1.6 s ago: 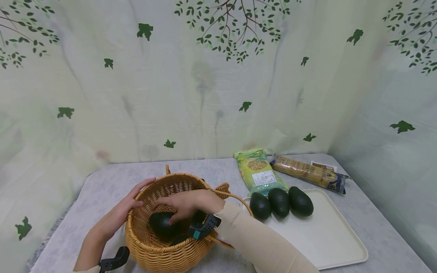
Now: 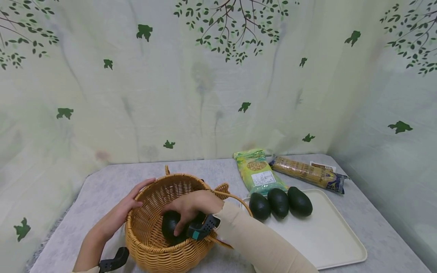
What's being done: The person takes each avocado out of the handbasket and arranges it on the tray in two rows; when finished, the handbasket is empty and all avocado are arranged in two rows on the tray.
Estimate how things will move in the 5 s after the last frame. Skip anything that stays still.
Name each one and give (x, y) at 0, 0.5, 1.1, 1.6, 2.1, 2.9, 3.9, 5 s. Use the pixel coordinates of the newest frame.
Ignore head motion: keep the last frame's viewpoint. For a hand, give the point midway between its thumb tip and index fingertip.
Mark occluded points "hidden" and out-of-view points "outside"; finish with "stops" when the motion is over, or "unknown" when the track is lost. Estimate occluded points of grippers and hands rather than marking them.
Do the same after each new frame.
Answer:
dark green avocado: (173, 227) (174, 227) (170, 223) (165, 214) (169, 209) (180, 200) (219, 196) (253, 209)
right hand: (160, 224) (159, 225) (156, 220) (151, 212) (155, 209) (168, 198) (211, 191) (246, 204)

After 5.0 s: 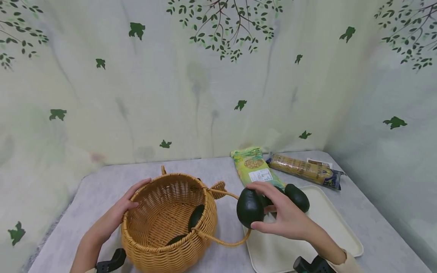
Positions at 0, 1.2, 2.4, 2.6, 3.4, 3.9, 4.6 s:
dark green avocado: (250, 208) (266, 215) (257, 229) (259, 234) (265, 234) (271, 232) (264, 234)
right hand: (243, 203) (260, 213) (254, 238) (251, 240) (257, 239) stops

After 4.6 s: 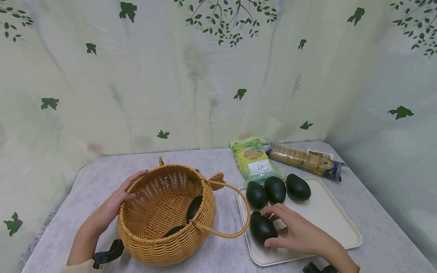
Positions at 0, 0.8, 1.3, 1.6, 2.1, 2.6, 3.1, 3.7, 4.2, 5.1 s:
dark green avocado: (195, 209) (195, 209) (195, 209) (195, 209) (195, 209) (195, 209) (195, 209) (195, 209) (195, 209) (188, 220)
right hand: (257, 228) (255, 220) (229, 199) (202, 190) (167, 186) (158, 186) (152, 195) (155, 203) (157, 211) (163, 215)

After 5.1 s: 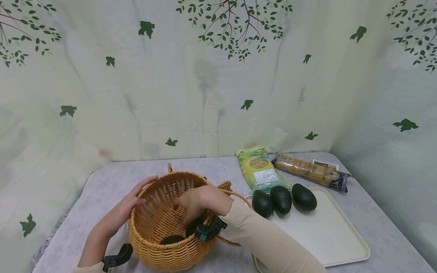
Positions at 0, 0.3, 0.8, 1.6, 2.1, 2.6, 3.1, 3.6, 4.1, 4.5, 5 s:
dark green avocado: (195, 225) (192, 223) (193, 224) (185, 225) (182, 225) (183, 224) (184, 224) (186, 221) (185, 221) (178, 218) (172, 212)
right hand: (171, 219) (174, 220) (173, 219) (170, 213) (170, 218) (169, 220) (170, 220) (175, 222) (174, 219) (167, 216) (161, 207)

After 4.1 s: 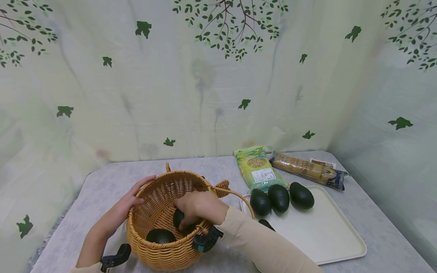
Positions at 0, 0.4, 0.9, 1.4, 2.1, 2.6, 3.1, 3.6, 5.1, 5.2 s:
dark green avocado: (183, 220) (176, 217) (169, 211) (165, 204) (179, 201) (190, 200) (204, 199) (214, 200) (235, 212) (239, 213)
right hand: (172, 219) (165, 216) (159, 207) (156, 201) (171, 199) (183, 196) (197, 196) (208, 197) (226, 210) (230, 211)

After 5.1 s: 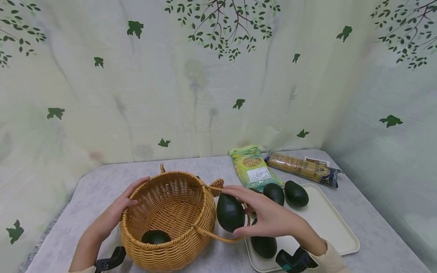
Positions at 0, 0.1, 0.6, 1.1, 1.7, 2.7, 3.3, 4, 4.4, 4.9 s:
dark green avocado: (230, 212) (234, 213) (251, 213) (262, 217) (280, 220) (287, 233) (287, 233) (286, 237) stops
right hand: (221, 210) (225, 211) (243, 212) (254, 216) (271, 218) (277, 228) (278, 225) (273, 217) (263, 206) (237, 197)

